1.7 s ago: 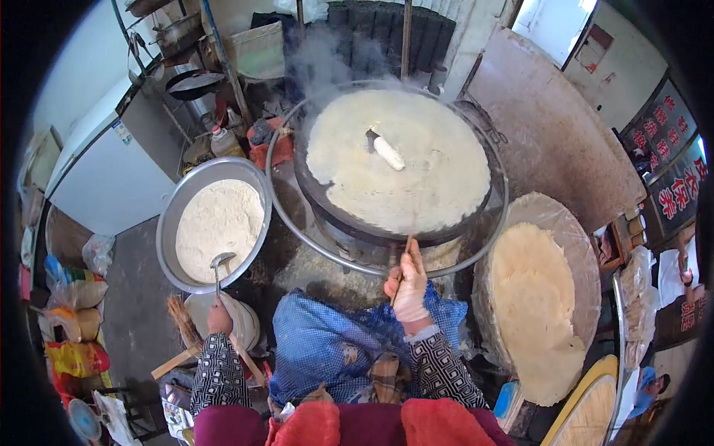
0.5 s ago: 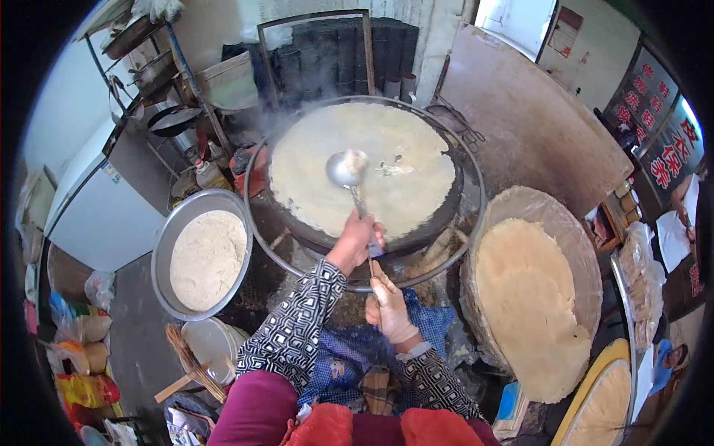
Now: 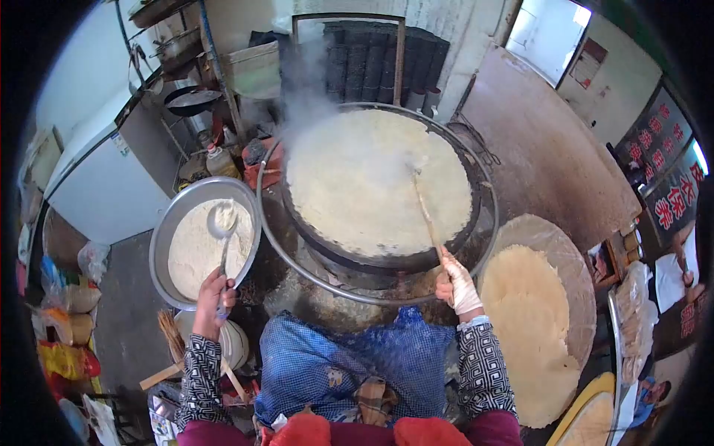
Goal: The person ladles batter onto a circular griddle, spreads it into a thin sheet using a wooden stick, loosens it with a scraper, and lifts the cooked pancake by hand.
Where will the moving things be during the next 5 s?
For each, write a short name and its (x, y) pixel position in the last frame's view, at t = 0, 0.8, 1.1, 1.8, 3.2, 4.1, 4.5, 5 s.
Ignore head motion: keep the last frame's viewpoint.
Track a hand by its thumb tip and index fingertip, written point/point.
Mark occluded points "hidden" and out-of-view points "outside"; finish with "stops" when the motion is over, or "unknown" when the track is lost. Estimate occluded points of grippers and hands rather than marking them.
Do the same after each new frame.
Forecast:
metal ladle: (224, 231) (223, 274) stops
thin orange-brown wooden stick: (430, 221) (401, 256) (454, 267) (378, 223) (438, 210) (383, 243) (387, 234) (465, 183)
round rotating griddle with metal ring: (378, 190) (371, 201) (378, 201) (383, 204) (382, 194) stops
left hand: (225, 277)/(225, 269) (317, 289)/(338, 275) (371, 316)/(399, 307) (376, 272)/(394, 272) (390, 316)/(386, 299) (300, 277)/(301, 261) (365, 310)/(367, 297) (287, 270)/(283, 268)
right hand: (446, 259)/(442, 248) (444, 325)/(436, 307) (471, 342)/(466, 324) (395, 303)/(403, 278) (451, 268)/(452, 244) (409, 299)/(408, 280) (430, 293)/(425, 265) (476, 228)/(476, 215)

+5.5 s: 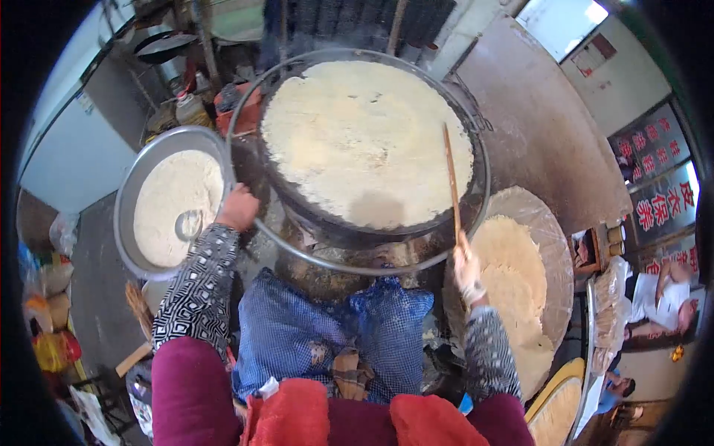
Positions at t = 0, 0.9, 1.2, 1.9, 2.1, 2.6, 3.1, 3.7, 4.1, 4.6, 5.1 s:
thin orange-brown wooden stick: (453, 187) (177, 372) (171, 414) hidden hidden hidden hidden hidden hidden hidden hidden
long pale wooden spreading stick: hidden hidden (227, 402) (437, 225) (423, 250) (396, 204) (327, 216) (346, 161) (375, 206) (387, 189) (345, 187)
left hand: (251, 210)/(248, 211) (328, 349)/(324, 336) (324, 350)/(324, 341) (362, 309)/(370, 282) (415, 289)/(439, 250) (387, 218)/(392, 192) (318, 235)/(323, 192) (336, 166)/(339, 145) (361, 228)/(374, 185) (381, 200)/(382, 172) (276, 221)/(267, 197)
right hand: (454, 251)/(459, 232) (214, 376)/(213, 370) (299, 419)/(302, 423) (430, 364)/(431, 342) (424, 375)/(434, 348) (411, 308)/(403, 287) (355, 320)/(360, 292) (371, 249)/(363, 231) (373, 320)/(385, 293) (405, 287)/(397, 266) (360, 273)/(363, 250)

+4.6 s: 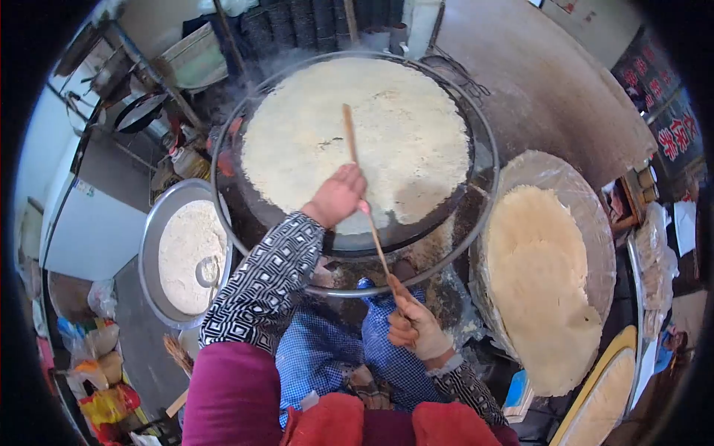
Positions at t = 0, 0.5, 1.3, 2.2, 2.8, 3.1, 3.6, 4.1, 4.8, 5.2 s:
long pale wooden spreading stick: (365, 201) (321, 210) (382, 234) (323, 221) (394, 148) (324, 180) (348, 222) (303, 226) (398, 259) (272, 269)
left hand: (367, 211)/(362, 180) (268, 258)/(254, 237) (398, 297)/(393, 249) (342, 276)/(326, 220) (407, 161)/(387, 142) (340, 192)/(323, 172) (246, 276)/(228, 253) (323, 290)/(314, 277) (396, 269)/(396, 233) (272, 267)/(257, 230)
right hand: (403, 302)/(393, 281) (356, 295)/(357, 269) (418, 357)/(422, 330) (368, 334)/(371, 304) (446, 201)/(436, 190) (382, 244)/(374, 229) (412, 296)/(411, 269) (358, 303)/(359, 279) (418, 373)/(417, 352) (341, 348)/(337, 323)

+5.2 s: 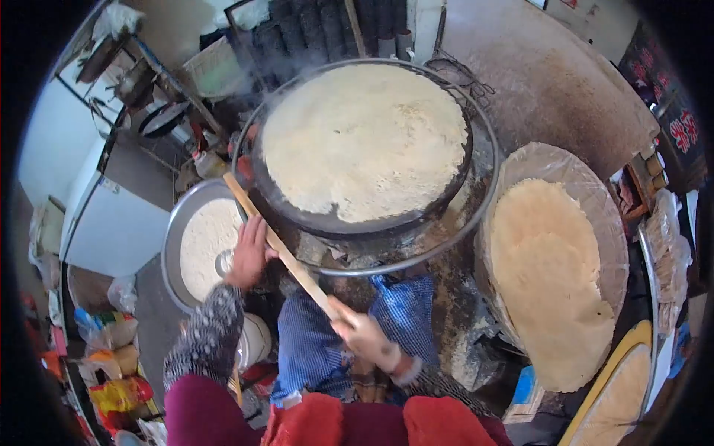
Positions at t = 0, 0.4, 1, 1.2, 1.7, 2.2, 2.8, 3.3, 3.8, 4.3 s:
long pale wooden spreading stick: (281, 249) (419, 211) (285, 225) (436, 229) (367, 178) (320, 229) (376, 215) (347, 218) (286, 238) (441, 242)
left hand: (283, 251)/(270, 217) (415, 216)/(419, 182) (283, 225)/(272, 191) (425, 235)/(436, 196) (368, 175)/(362, 151) (324, 237)/(316, 196) (383, 225)/(373, 197) (282, 256)/(275, 236) (342, 283)/(336, 271) (440, 250)/(442, 209)
right hand: (342, 325)/(340, 302) (420, 313)/(422, 294) (341, 302)/(342, 276) (407, 338)/(420, 318) (396, 259)/(388, 244) (369, 333)/(373, 310) (421, 323)/(411, 305) (373, 302)/(372, 279) (339, 308)/(336, 287) (442, 352)/(443, 332)

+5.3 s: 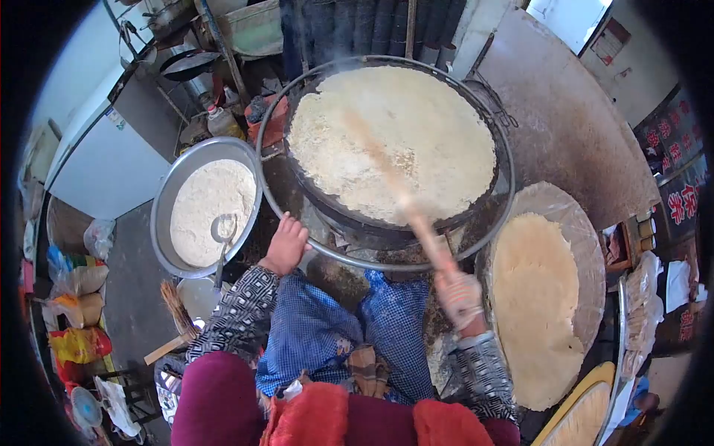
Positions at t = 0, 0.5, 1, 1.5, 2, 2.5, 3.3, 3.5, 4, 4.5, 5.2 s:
long pale wooden spreading stick: (402, 195) (344, 230) (446, 232) (358, 171) (462, 223) (408, 167) (478, 176) (447, 182) (252, 334) (238, 345) (219, 359)
golden cooked pancake: (537, 318) (537, 318) (537, 318) (537, 318) (537, 318) (537, 318) (537, 318) (537, 318) (537, 318) (540, 332) (571, 288)
left hand: (310, 249)/(304, 234) (375, 317)/(376, 289) (450, 238)/(454, 209) (363, 156)/(353, 137) (465, 218)/(476, 185) (413, 158)/(405, 138) (300, 234)/(294, 217) (351, 258)/(344, 250) (349, 323)/(348, 315) (327, 319)/(332, 307) (333, 315)/(336, 308)
right hand: (442, 276)/(448, 254) (399, 341)/(401, 320) (448, 332)/(448, 314) (405, 230)/(401, 215) (440, 308)/(448, 294) (443, 232)/(437, 219) (488, 254)/(495, 239) (455, 263)/(458, 250) (278, 401)/(266, 367) (500, 367)/(519, 357) (636, 300)/(633, 295)

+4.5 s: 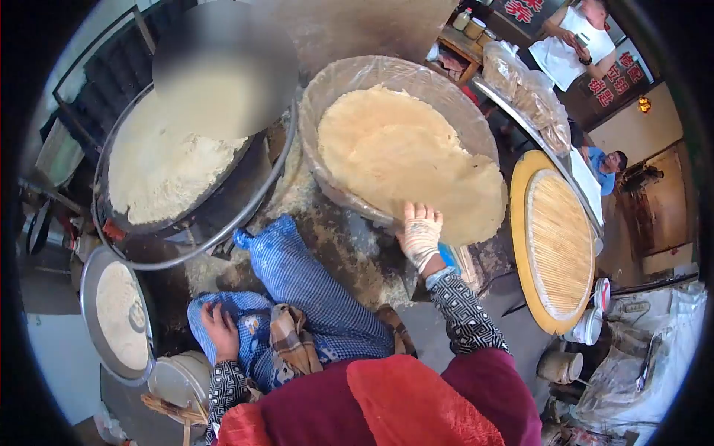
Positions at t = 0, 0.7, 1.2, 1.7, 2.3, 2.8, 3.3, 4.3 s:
long pale wooden spreading stick: (203, 394) (205, 417) stops
golden cooked pancake: (422, 176) (418, 119) (396, 147) (401, 152) (387, 144) stops
blue scraper: (447, 258) (447, 258) hidden hidden (432, 267) (241, 287) (203, 207) (190, 208)
left hand: (224, 316)/(218, 304) (227, 310)/(224, 303) (229, 313)/(226, 305) (228, 312)/(224, 302) (238, 314)/(233, 303) (240, 297)/(226, 275) (123, 305)/(112, 290) (231, 263)/(228, 255)
right hand: (398, 232)/(406, 210) (482, 73)/(477, 72) (443, 189)/(446, 197) (435, 194)/(458, 189) (436, 281)/(441, 273) (258, 292)/(247, 284) (211, 202)/(200, 195) (194, 204)/(191, 201)

